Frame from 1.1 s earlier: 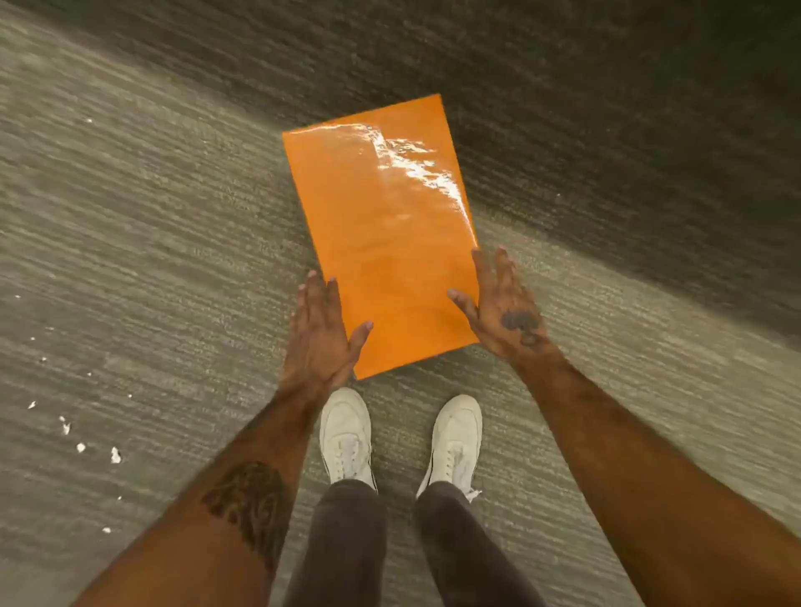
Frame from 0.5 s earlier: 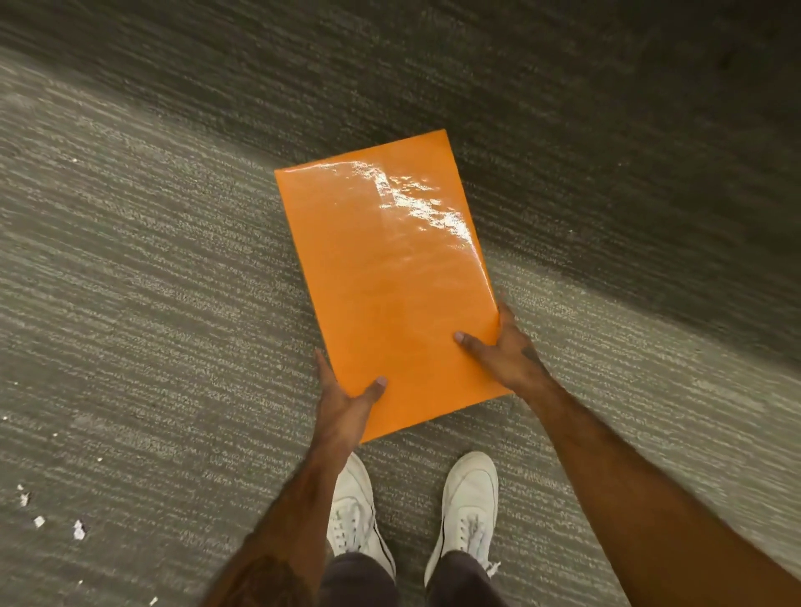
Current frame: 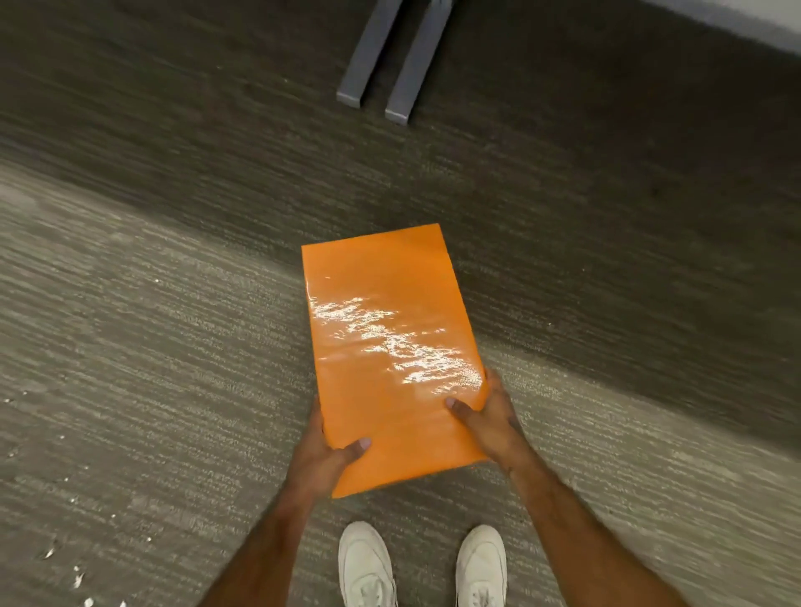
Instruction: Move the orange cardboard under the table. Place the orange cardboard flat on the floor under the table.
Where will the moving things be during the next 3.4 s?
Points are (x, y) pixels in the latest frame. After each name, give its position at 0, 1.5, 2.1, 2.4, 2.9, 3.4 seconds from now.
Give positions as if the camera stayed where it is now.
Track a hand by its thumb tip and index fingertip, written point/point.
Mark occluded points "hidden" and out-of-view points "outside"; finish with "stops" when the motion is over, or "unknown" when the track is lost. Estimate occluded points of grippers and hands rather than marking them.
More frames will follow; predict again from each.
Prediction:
glossy orange cardboard box: (393, 357) (461, 79) (482, 93) (479, 88) (480, 86) (484, 54)
left hand: (376, 440)/(338, 391) (408, 128)/(394, 89) (433, 132)/(423, 95) (440, 122)/(424, 90) (429, 134)/(422, 119) (433, 94)/(430, 82)
right hand: (442, 395)/(474, 366) (510, 154)/(520, 138) (517, 156)/(523, 138) (513, 151)/(520, 133) (499, 153)/(510, 153) (510, 113)/(515, 107)

